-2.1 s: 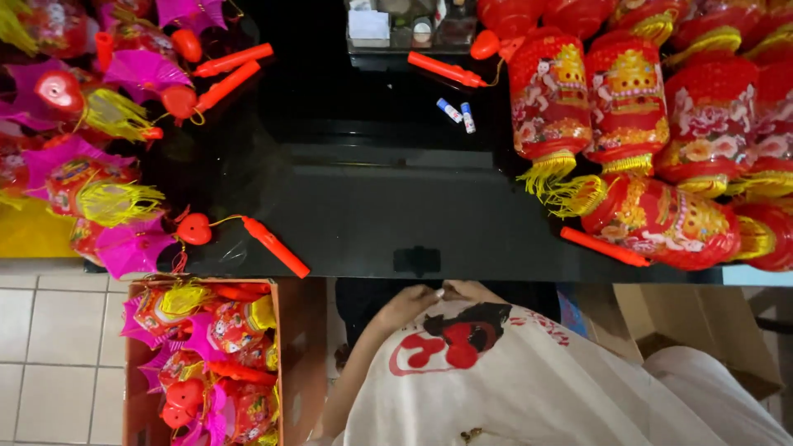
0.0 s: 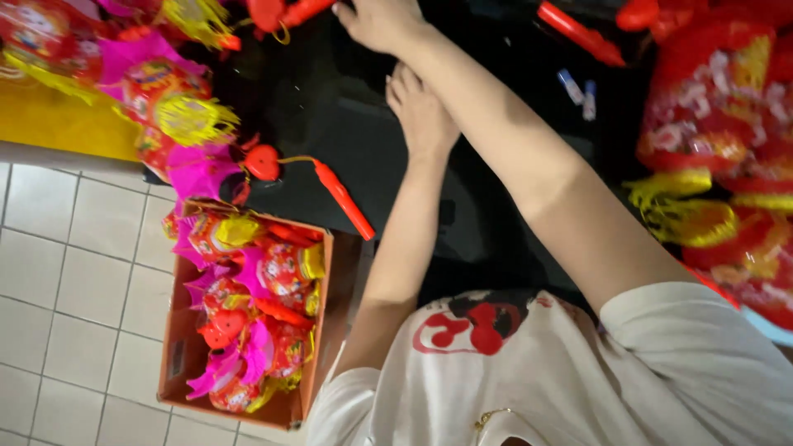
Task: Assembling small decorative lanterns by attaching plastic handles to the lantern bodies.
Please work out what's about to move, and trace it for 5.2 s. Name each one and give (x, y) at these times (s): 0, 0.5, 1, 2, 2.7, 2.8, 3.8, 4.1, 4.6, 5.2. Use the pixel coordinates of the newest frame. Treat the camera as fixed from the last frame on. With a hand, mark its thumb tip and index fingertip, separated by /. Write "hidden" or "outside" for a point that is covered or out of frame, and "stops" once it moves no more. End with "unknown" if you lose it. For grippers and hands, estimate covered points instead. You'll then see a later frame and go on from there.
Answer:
small red lantern with pink roof and yellow tassel: hidden hidden outside (491, 56) (492, 78) (487, 79) (490, 93) (474, 60) (516, 72) (537, 61)
red plastic lantern handle: outside outside (382, 32) (468, 158) (463, 149) (461, 146) (477, 139) (490, 118) (529, 134) (549, 129)
left hand: (451, 90)/(419, 57) (458, 54)/(428, 22) (449, 71)/(432, 42) (494, 80)/(490, 57) (464, 49)/(474, 11) (459, 46)/(469, 22) (487, 137)/(492, 50) (481, 100)/(470, 24) (517, 127)/(504, 27) (504, 116)/(510, 61)

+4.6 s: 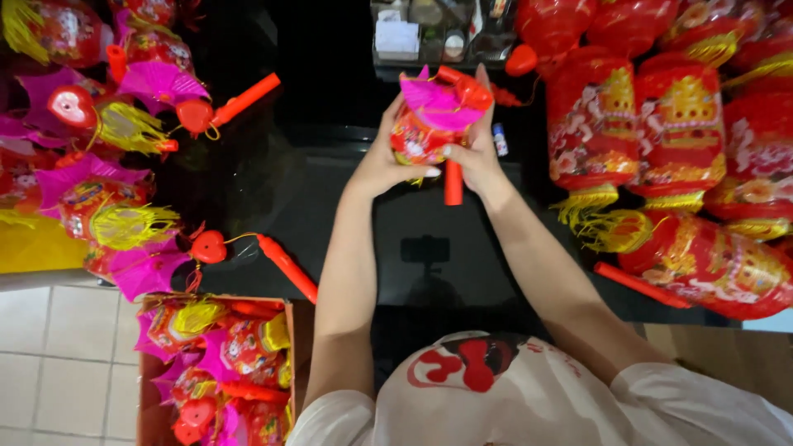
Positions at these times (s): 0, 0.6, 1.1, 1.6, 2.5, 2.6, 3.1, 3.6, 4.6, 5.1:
small red lantern with pink roof and yellow tassel: (430, 124) (447, 111) (452, 99) (452, 90) (427, 113) (424, 115) (424, 112) (433, 131) (444, 162) (446, 134)
red plastic lantern handle: (454, 173) (468, 167) (473, 161) (471, 146) (464, 156) (463, 157) (464, 156) (474, 160) (490, 179) (483, 163)
left hand: (435, 172)/(404, 92) (429, 162)/(423, 115) (407, 122)/(391, 93) (410, 98)/(410, 102) (394, 102)/(397, 103) (389, 105)/(393, 105) (368, 94)/(375, 93) (385, 110)/(375, 70) (436, 135)/(442, 119) (406, 112)/(424, 100)
right hand: (443, 145)/(482, 74) (459, 131)/(497, 74) (447, 132)/(514, 68) (444, 123)/(508, 67) (434, 147)/(477, 78) (435, 148)/(476, 77) (436, 146)/(478, 77) (451, 154)/(472, 74) (476, 168)/(459, 86) (472, 152)/(478, 77)

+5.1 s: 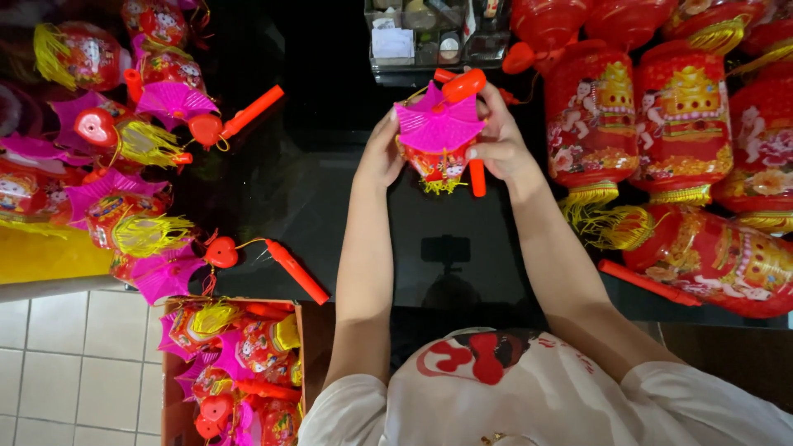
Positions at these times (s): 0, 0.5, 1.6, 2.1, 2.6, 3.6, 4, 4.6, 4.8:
small red lantern with pink roof and yellow tassel: (439, 136) (436, 121) (441, 119) (475, 106) (495, 96) (500, 97) (510, 96) stops
red plastic lantern handle: (476, 164) (476, 144) (494, 127) (522, 120) (532, 124) stops
left hand: (399, 117)/(417, 104) (440, 166)/(427, 97) (428, 136)/(426, 97) (459, 158)/(470, 142) (446, 142)/(440, 136) (451, 138)/(454, 111) (465, 149)/(467, 124) (472, 169)/(483, 146) (474, 164)/(484, 145)
right hand: (463, 153)/(467, 80) (453, 143)/(477, 70) (465, 147)/(484, 105) (480, 144)/(499, 105) (494, 138)/(534, 93) (490, 139)/(546, 92) (502, 134)/(547, 93) stops

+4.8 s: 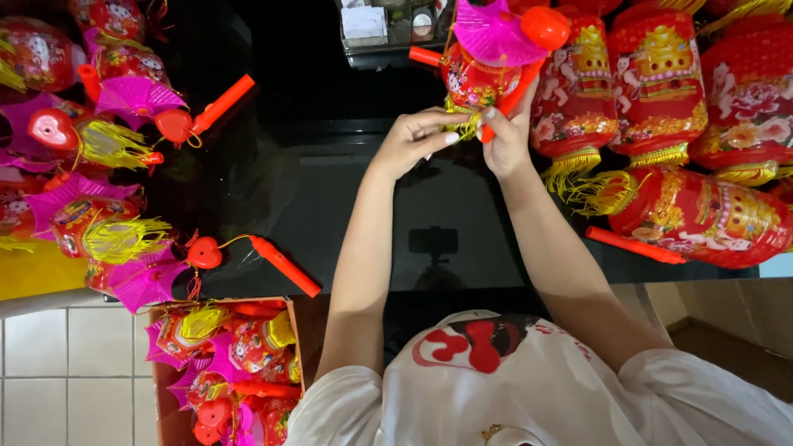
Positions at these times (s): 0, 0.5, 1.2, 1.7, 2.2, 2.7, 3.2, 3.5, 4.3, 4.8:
small red lantern with pink roof and yellow tassel: (486, 68) (494, 64) (493, 68) (474, 82) (478, 80) (472, 82) (475, 82) (478, 82) (491, 81) (489, 80)
red plastic lantern handle: (513, 97) (519, 98) (520, 99) (508, 104) (510, 102) (508, 101) (508, 104) (512, 101) (505, 116) (504, 114)
left hand: (457, 139)/(466, 119) (451, 150)/(463, 144) (452, 149)/(463, 153) (446, 128)/(448, 118) (435, 142)/(444, 133) (444, 158)/(458, 145) (446, 131)/(446, 108) (451, 137)/(446, 144) (442, 154)/(472, 136) (442, 152)/(462, 152)
right hand: (482, 101)/(520, 58) (499, 99)/(532, 57) (498, 105)/(518, 62) (484, 116)/(510, 61) (496, 114)/(510, 62) (488, 117)/(503, 62) (487, 117)/(504, 63) (494, 113)/(511, 56) (519, 109)/(486, 109) (517, 110)/(488, 105)

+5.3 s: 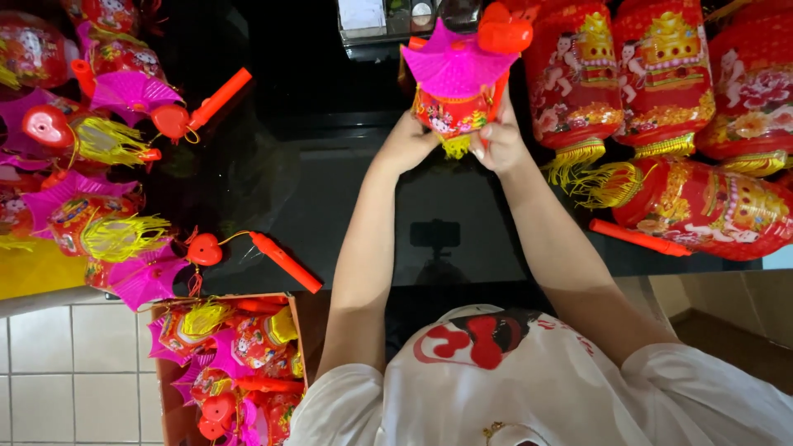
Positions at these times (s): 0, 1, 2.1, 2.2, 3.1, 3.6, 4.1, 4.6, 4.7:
small red lantern with pink roof and yellow tassel: (456, 94) (404, 106) (427, 127) stops
red plastic lantern handle: (496, 105) (489, 113) (483, 134) (483, 131) (458, 133) (453, 142) (453, 134) (453, 128) (451, 127)
left hand: (449, 129)/(454, 118) (421, 117)/(406, 78) (485, 133)/(476, 124) (480, 126)/(479, 119) (462, 144)/(465, 118) (433, 138)/(437, 114) (427, 135)/(426, 113) (426, 126)/(426, 105) (424, 125)/(424, 104)
right hand: (480, 129)/(490, 64) (502, 105)/(477, 104) (492, 135)/(482, 120) (494, 131)/(484, 118) (472, 143)/(474, 163) (482, 143)/(480, 172) (482, 147)/(478, 155) (487, 139)/(485, 139) (483, 144)/(488, 129)

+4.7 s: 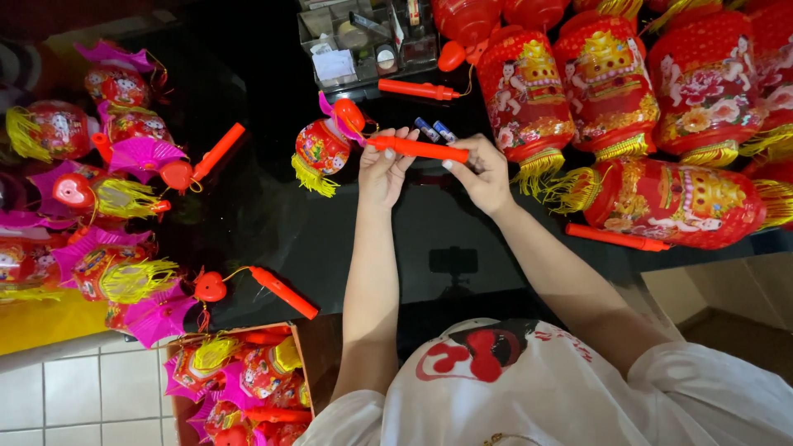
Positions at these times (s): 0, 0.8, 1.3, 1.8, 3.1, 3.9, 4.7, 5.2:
red plastic lantern handle: (419, 149) (425, 147) (431, 147) (392, 155) (406, 160) (401, 157) (405, 160) (443, 138)
blue and white battery: (426, 129) (426, 129) (426, 129) (426, 129) hidden (414, 140) hidden hidden
blue and white battery: (445, 131) (445, 131) (445, 131) (445, 131) hidden (421, 135) (414, 137) (454, 101)
left hand: (395, 150)/(393, 132) (403, 147)/(401, 128) (391, 142)/(390, 126) (373, 132)/(378, 128) (398, 145)/(404, 148) (396, 140)/(403, 148) (400, 140)/(406, 147) (402, 128)/(403, 116)
right hand: (449, 160)/(451, 146) (451, 156)/(446, 143) (453, 160)/(452, 145) (421, 177)/(419, 167) (408, 130)/(410, 114) (423, 141)/(424, 120) (417, 143)/(411, 124) (444, 129)/(441, 113)

